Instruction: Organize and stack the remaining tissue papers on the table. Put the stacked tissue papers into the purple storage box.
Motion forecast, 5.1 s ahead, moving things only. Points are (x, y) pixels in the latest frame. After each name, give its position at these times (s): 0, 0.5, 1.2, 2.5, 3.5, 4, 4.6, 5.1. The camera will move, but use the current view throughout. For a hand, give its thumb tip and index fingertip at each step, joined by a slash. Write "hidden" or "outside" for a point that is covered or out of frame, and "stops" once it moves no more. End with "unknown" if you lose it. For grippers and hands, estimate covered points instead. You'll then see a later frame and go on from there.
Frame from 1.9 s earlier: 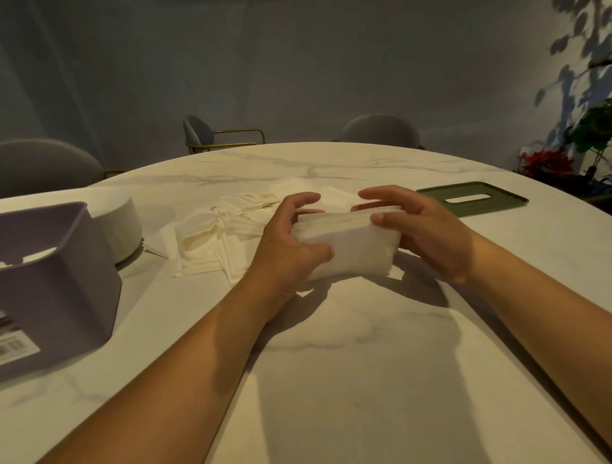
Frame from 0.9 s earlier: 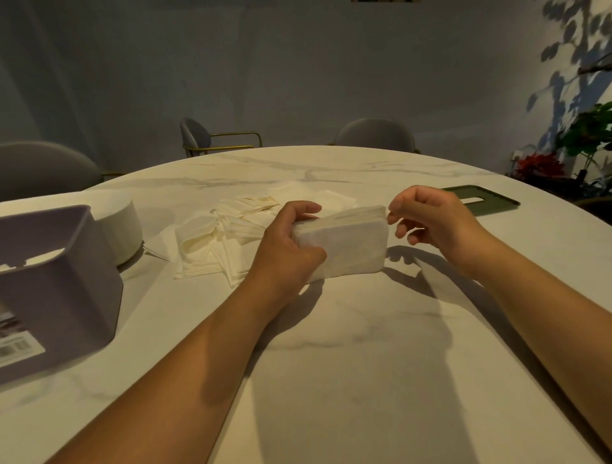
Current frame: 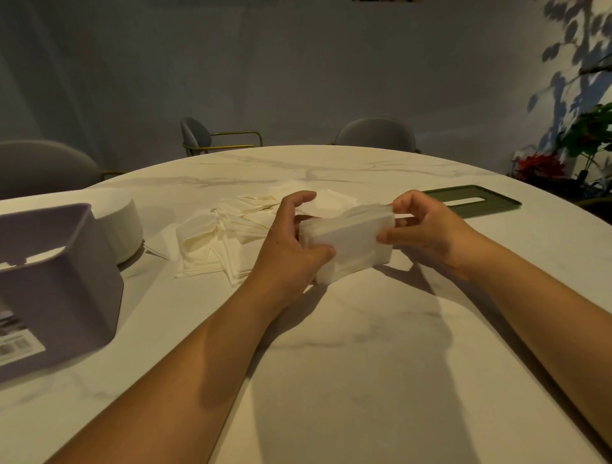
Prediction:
stack of white tissues: (347, 242) (351, 248) (363, 224) (14, 234) outside stops
stack of white tissues: hidden hidden hidden hidden hidden (318, 216) (324, 215) (346, 232)
left hand: (339, 248)/(319, 187) (339, 256)/(315, 186) (355, 236)/(320, 173) outside (95, 192)/(121, 174) (274, 234)/(275, 229) (276, 229)/(279, 217) (287, 255)/(293, 249)
right hand: (371, 233)/(379, 211) (367, 261)/(357, 220) (369, 190)/(386, 177) outside (163, 168)/(175, 183) (339, 242)/(337, 229) (337, 233)/(332, 233) (359, 250)/(352, 259)

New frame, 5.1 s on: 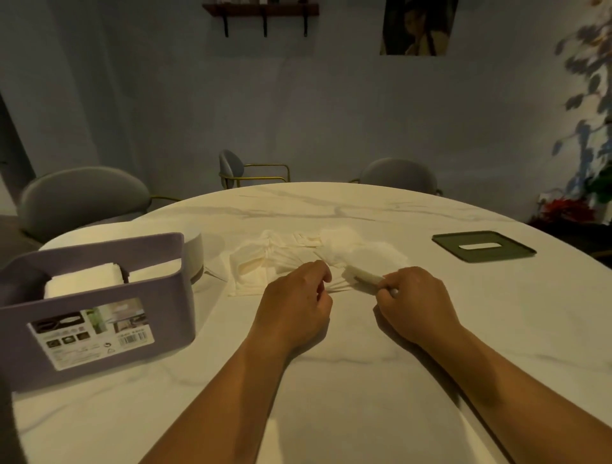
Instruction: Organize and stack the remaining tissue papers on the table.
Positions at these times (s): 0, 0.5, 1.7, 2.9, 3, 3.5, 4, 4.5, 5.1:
stack of white tissues: (373, 268) (374, 268) (375, 264) (335, 272) (322, 273) (302, 274) (320, 272) (310, 275) (310, 275)
left hand: (325, 284)/(330, 280) (314, 274)/(320, 274) (299, 261)/(301, 240) (298, 242)/(327, 251) (286, 237)/(313, 245) (284, 247)/(305, 253) (284, 236)/(321, 241) (272, 237)/(318, 244) (279, 240)/(319, 248)
right hand: (384, 285)/(377, 292) (382, 268)/(397, 250) (376, 261)/(382, 253) (323, 284)/(330, 235) (326, 280)/(325, 251) (373, 222)/(386, 209) (320, 283)/(321, 267) (332, 277)/(318, 250) (322, 299)/(306, 273)

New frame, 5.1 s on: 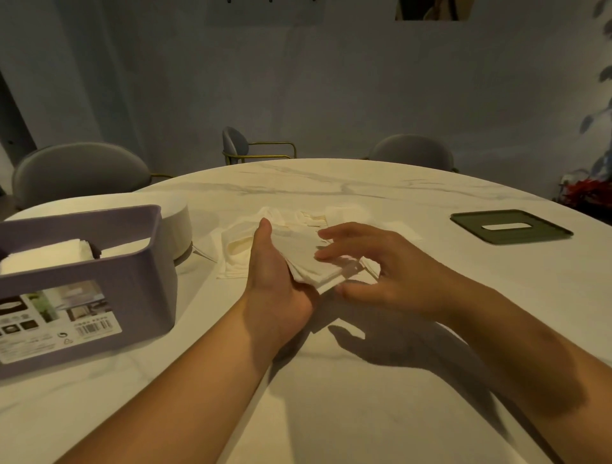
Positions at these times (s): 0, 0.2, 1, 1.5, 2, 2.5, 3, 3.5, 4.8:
folded white tissue: hidden hidden hidden (382, 267) (385, 267) (390, 234) (398, 201) hidden hidden
left hand: (272, 214)/(321, 225) (270, 216)/(316, 222) (275, 218)/(320, 229) (266, 213)/(306, 228) (270, 217)/(311, 229) (268, 215)/(312, 231) (285, 212)/(329, 234) (260, 213)/(311, 228) (263, 216)/(317, 234)
right hand: (321, 284)/(303, 253) (330, 261)/(311, 248) (313, 274)/(297, 264) (376, 288)/(376, 263) (389, 273)/(378, 256) (397, 225)/(393, 220) (388, 204)/(401, 190) (340, 248)/(330, 243) (391, 229)/(384, 221)

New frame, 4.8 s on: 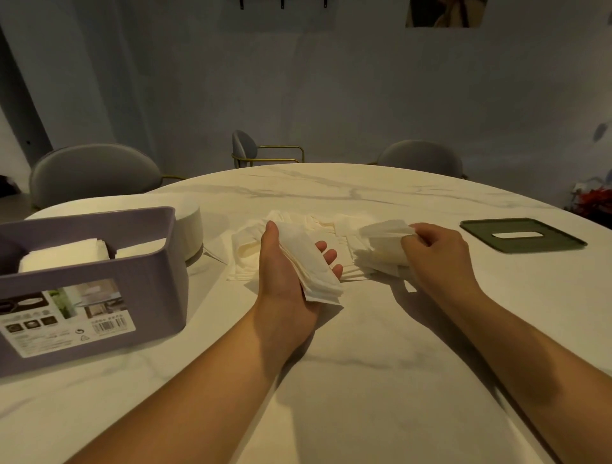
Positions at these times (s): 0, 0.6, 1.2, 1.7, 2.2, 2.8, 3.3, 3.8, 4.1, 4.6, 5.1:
stack of white tissues: (308, 261) (332, 270) (322, 265) (325, 268) (330, 268) (319, 263) (327, 266) (311, 255) (319, 257) (324, 258) (342, 274)
folded white tissue: (385, 245) (359, 230) hidden hidden hidden hidden hidden hidden hidden hidden hidden
folded white tissue: hidden hidden (399, 252) (405, 251) (437, 224) (350, 251) (358, 226) hidden hidden hidden hidden
folded white tissue: hidden hidden hidden hidden hidden hidden hidden (362, 248) (369, 242) (399, 249) (396, 216)
left hand: (274, 220)/(327, 239) (307, 213)/(355, 233) (294, 218)/(344, 239) (297, 220)/(328, 236) (302, 219)/(334, 239) (289, 212)/(321, 221) (301, 215)/(333, 233) (277, 213)/(315, 222) (283, 214)/(316, 226) (287, 213)/(318, 226) (313, 221)/(353, 241)
right hand: (401, 236)/(394, 227) (353, 244)/(354, 232) (432, 232)/(424, 239) (425, 255)/(430, 260) (438, 235)/(454, 222) (345, 251)/(342, 236) (359, 226)/(357, 223) (368, 265)/(367, 264) (374, 257)/(370, 249) (393, 245)/(398, 230) (392, 210)/(404, 201)

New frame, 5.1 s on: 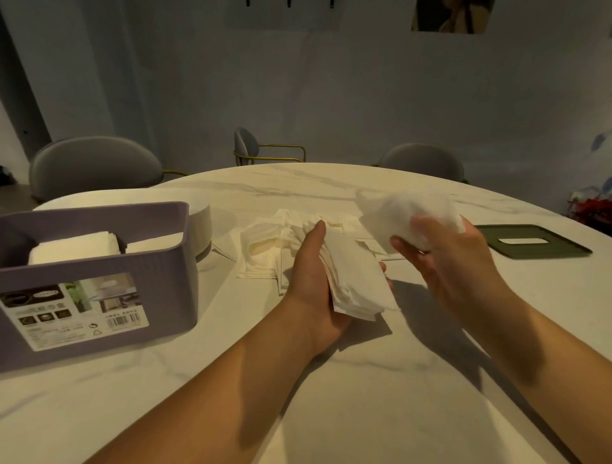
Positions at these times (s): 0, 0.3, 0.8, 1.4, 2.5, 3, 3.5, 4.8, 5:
stack of white tissues: (355, 275) (342, 265) (338, 263) (341, 265) (337, 254) (364, 249) (380, 279) stops
folded white tissue: (411, 218) (353, 246) hidden hidden hidden hidden hidden hidden hidden
left hand: (327, 221)/(366, 241) (315, 215)/(347, 230) (316, 218)/(339, 237) (320, 219)/(354, 237) (328, 236)/(353, 238) (343, 254)/(319, 229) (366, 279)/(336, 220) (360, 288)/(349, 221) (368, 293)/(350, 220)
right hand: (407, 212)/(420, 204) (333, 276)/(338, 239) (348, 269)/(341, 240) (345, 274)/(339, 234) (353, 246)/(346, 255) (383, 246)/(391, 228) (395, 264)/(406, 223) (385, 295)/(395, 232) (384, 306)/(396, 227)

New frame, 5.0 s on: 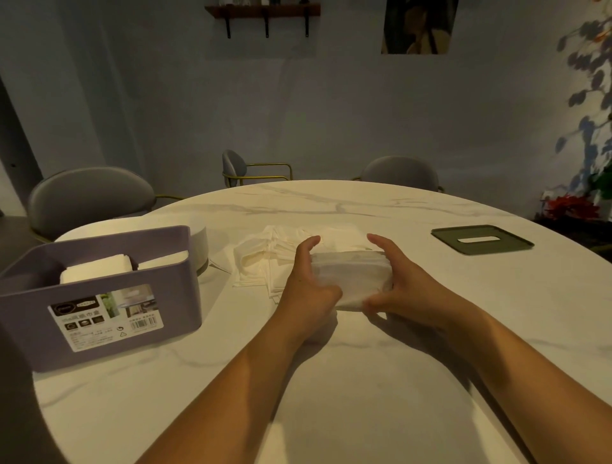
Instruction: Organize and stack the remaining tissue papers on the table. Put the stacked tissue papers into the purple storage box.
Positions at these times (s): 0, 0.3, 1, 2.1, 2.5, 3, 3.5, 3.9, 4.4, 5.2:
stack of white tissues: (350, 279) (351, 279) (356, 277) (268, 256) (137, 218) (152, 227) (141, 248) (145, 258) (158, 254) (158, 254)
left hand: (341, 290)/(323, 232) (335, 285)/(321, 232) (347, 284)/(331, 248) (246, 246)/(241, 222) (113, 211)/(110, 186) (76, 240)/(76, 194) (92, 251)/(101, 216) (92, 251)/(105, 215) (115, 243)/(126, 218) (292, 266)/(281, 245)
right hand: (355, 300)/(361, 235) (359, 291)/(366, 233) (368, 255)/(382, 234) (277, 206)/(274, 224) (133, 205)/(153, 205) (150, 234)/(160, 212) (146, 259)/(165, 247) (153, 240)/(161, 232) (163, 218)/(172, 226) (360, 270)/(367, 263)

